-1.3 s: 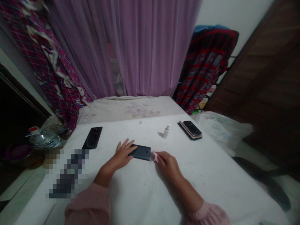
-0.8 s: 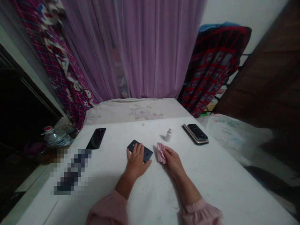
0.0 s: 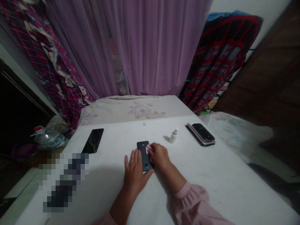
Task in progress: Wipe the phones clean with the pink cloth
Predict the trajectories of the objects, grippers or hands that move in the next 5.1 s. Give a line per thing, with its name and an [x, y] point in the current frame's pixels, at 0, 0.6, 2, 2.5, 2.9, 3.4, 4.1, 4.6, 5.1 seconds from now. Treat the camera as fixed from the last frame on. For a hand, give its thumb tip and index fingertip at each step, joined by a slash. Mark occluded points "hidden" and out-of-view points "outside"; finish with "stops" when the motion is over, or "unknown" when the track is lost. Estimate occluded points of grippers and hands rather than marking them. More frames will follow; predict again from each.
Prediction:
pink cloth: [149, 149] [148, 152] [156, 149] [153, 150] [154, 151] [149, 146] [149, 156] [146, 154] [144, 153]
left hand: [149, 168]/[141, 150] [148, 168]/[141, 151] [138, 174]/[137, 155] [141, 167]/[139, 153] [141, 166]/[139, 153] [141, 167]/[140, 153] [143, 168]/[135, 149] stops
right hand: [149, 149]/[148, 147] [149, 153]/[148, 151] [155, 147]/[155, 149] [153, 148]/[152, 151] [153, 150]/[153, 151] [148, 144]/[148, 146] [147, 155]/[146, 157] [144, 153]/[143, 156] [142, 150]/[141, 154]

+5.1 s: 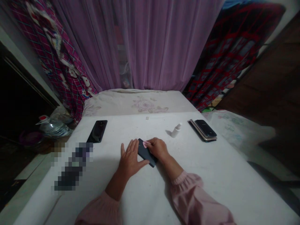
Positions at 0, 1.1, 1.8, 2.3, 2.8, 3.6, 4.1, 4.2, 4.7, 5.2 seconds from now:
dark blue-gray phone: [147, 153] [143, 150] [142, 150] [142, 151] [141, 151] [142, 151] [142, 151] [141, 151] [148, 157] [152, 157]
pink cloth: [146, 144] [152, 150] [140, 139] [142, 146] [141, 147] [145, 145] [143, 137] [144, 142] [149, 138] [159, 140]
left hand: [146, 158]/[140, 140] [139, 163]/[141, 152] [142, 161]/[140, 150] [142, 161]/[141, 150] [143, 162]/[141, 150] [143, 162]/[141, 150] [143, 161]/[141, 150] [143, 162]/[141, 150] [147, 163]/[145, 164] [146, 160]/[151, 145]
right hand: [144, 142]/[144, 146] [156, 151]/[151, 149] [141, 140]/[139, 137] [145, 147]/[140, 144] [143, 149]/[139, 146] [148, 147]/[143, 144] [146, 139]/[143, 137] [147, 144]/[143, 142] [151, 138]/[148, 136] [161, 136]/[159, 133]

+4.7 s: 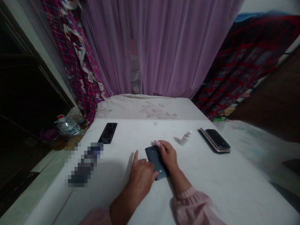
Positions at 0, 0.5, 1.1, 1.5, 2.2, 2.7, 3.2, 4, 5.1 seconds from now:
dark blue-gray phone: [157, 162] [160, 164] [152, 154] [151, 154] [152, 154] [154, 154] stops
pink cloth: [157, 144] [168, 146] [159, 148] [149, 150] [154, 150] [153, 155] [154, 154] [154, 152] [148, 154]
left hand: [156, 169]/[153, 169] [154, 166]/[159, 151] [148, 161]/[144, 149] [147, 160]/[146, 149] [148, 160]/[145, 149] [148, 160]/[145, 149] [147, 162]/[146, 150] [149, 163]/[147, 150] [146, 161]/[145, 149]
right hand: [160, 144]/[157, 141] [170, 143]/[168, 139] [161, 149]/[157, 144] [153, 152]/[149, 146] [156, 155]/[154, 145] [155, 162]/[153, 150] [153, 162]/[152, 149] [152, 161]/[152, 148] [151, 155]/[149, 154]

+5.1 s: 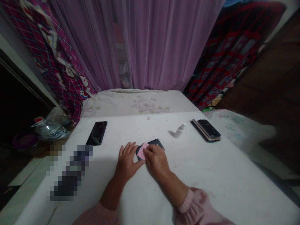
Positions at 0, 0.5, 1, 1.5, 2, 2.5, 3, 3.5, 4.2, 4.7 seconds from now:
pink cloth: [143, 151] [152, 141] [154, 141] [143, 147] [155, 150] [142, 155] [161, 150] [156, 140] [152, 144] [164, 143]
right hand: [146, 153]/[143, 152] [155, 143]/[153, 143] [158, 143]/[155, 141] [146, 147]/[145, 147] [159, 152]/[155, 149] [144, 158]/[142, 156] [163, 153]/[159, 150] [158, 141]/[155, 139] [154, 145]/[152, 144] [168, 143]/[164, 139]

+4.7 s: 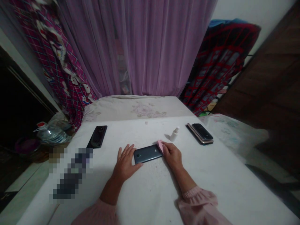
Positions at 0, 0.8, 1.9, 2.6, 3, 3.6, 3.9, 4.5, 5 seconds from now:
dark blue-gray phone: [148, 154] [148, 151] [187, 137] stops
glossy black phone: [97, 137] [97, 137] [97, 137] [98, 135] [111, 136] [117, 139] [121, 138] [141, 151] [150, 152]
left hand: [139, 163]/[137, 150] [137, 152]/[138, 156] [136, 152]/[133, 148] [102, 139]/[93, 138] [111, 144]/[106, 135] [118, 140]/[112, 138] [123, 143]/[117, 136] [137, 161]/[131, 146] [145, 162]/[141, 147]
right hand: [164, 145]/[160, 142] [158, 151]/[156, 143] [194, 145]/[189, 136] [188, 149]/[186, 144] [189, 149]/[186, 145] [191, 149]/[187, 145] [189, 151]/[185, 146] [166, 145]/[163, 144] [164, 146]/[159, 143]

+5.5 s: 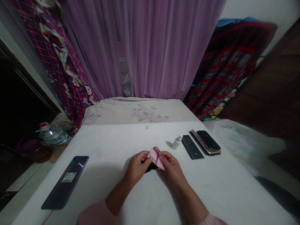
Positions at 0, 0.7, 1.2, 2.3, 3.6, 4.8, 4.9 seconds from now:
pink cloth: [156, 157] [145, 143] [143, 142] [144, 145] [143, 145] [140, 143] [141, 145]
small white spray bottle: [177, 142] [175, 140] [165, 150] [159, 148] [164, 143] [175, 143] [174, 143]
left hand: [153, 158]/[153, 156] [137, 140]/[141, 138] [137, 141]/[140, 137] [136, 140]/[143, 138] [132, 139]/[142, 138] [130, 138]/[138, 136] [133, 139]/[140, 138]
right hand: [159, 155]/[158, 157] [170, 141]/[178, 132] [163, 143]/[166, 133] [156, 146]/[157, 139] [161, 142]/[163, 134] [170, 141]/[174, 135] [169, 142]/[175, 134]

